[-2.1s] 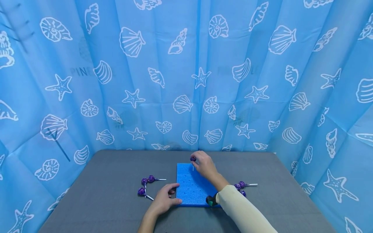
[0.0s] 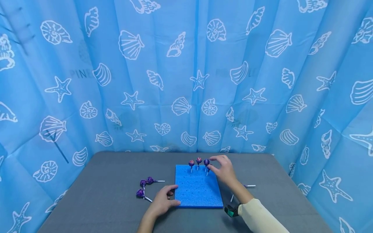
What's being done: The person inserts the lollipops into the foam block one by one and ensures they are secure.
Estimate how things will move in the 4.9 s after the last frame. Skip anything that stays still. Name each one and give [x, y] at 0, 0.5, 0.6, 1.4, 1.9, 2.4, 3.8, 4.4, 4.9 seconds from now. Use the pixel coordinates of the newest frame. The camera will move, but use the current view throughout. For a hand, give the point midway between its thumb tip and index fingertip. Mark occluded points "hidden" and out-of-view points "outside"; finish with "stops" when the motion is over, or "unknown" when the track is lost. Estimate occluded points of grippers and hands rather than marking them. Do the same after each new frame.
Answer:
purple wrapped lollipop: [235, 189] [235, 189] [235, 189] [235, 189] [235, 189] [235, 190] [229, 169] [223, 167] [219, 169]
right hand: [213, 162] [220, 169] [221, 170] [231, 178] [235, 183] [237, 185] [233, 166] [227, 165] [222, 168]

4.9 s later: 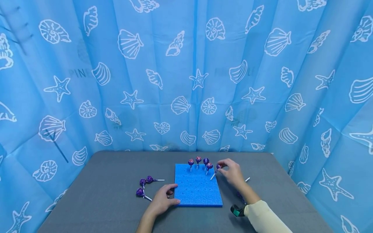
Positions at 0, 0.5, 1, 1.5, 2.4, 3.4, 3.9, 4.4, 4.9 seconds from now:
purple wrapped lollipop: [218, 168] [216, 168] [215, 169] [213, 169] [210, 171] stops
right hand: [222, 167] [219, 167] [217, 168] [215, 169] [214, 169] [222, 169] [230, 172] [237, 178] [242, 183]

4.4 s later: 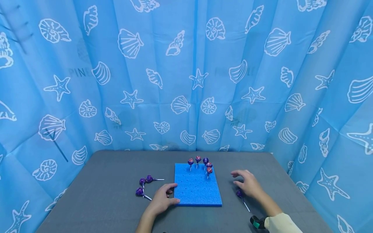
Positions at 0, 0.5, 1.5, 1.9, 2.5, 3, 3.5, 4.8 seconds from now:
purple wrapped lollipop: hidden [239, 184] [239, 182] [236, 178] [229, 174] [220, 174] [215, 174] [210, 175]
right hand: [237, 178] [241, 183] [241, 181] [238, 177] [232, 174] [223, 173] [219, 173] [214, 174]

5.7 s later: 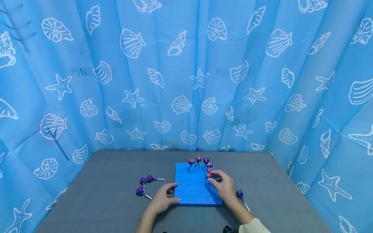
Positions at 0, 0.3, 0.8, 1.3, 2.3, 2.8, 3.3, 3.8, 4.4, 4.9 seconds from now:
purple wrapped lollipop: [240, 195] [240, 195] [240, 195] [240, 195] [240, 195] [240, 195] [240, 195] [240, 193] [238, 187] [231, 177]
right hand: [213, 176] [214, 176] [219, 176] [225, 178] [234, 187] [237, 190] [237, 190] [237, 190] [233, 183] [229, 175]

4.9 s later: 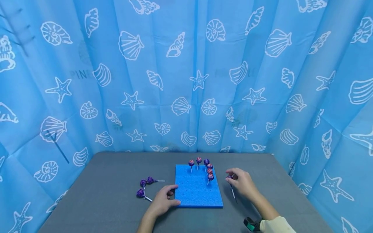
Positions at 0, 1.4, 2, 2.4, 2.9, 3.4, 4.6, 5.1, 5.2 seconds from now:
purple wrapped lollipop: [231, 179] [217, 171] [215, 177] [214, 181] [213, 181] [212, 181] [208, 183] stops
right hand: [229, 176] [221, 168] [220, 176] [217, 179] [216, 180] [215, 181] [213, 182] [219, 180] [219, 180]

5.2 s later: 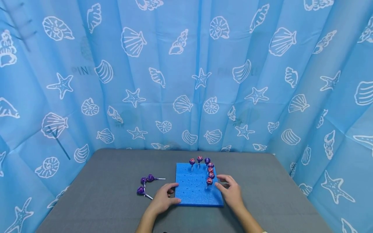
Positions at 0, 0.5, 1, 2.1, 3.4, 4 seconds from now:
left hand: [183, 192] [183, 192] [183, 192] [182, 191] [161, 178] [157, 177]

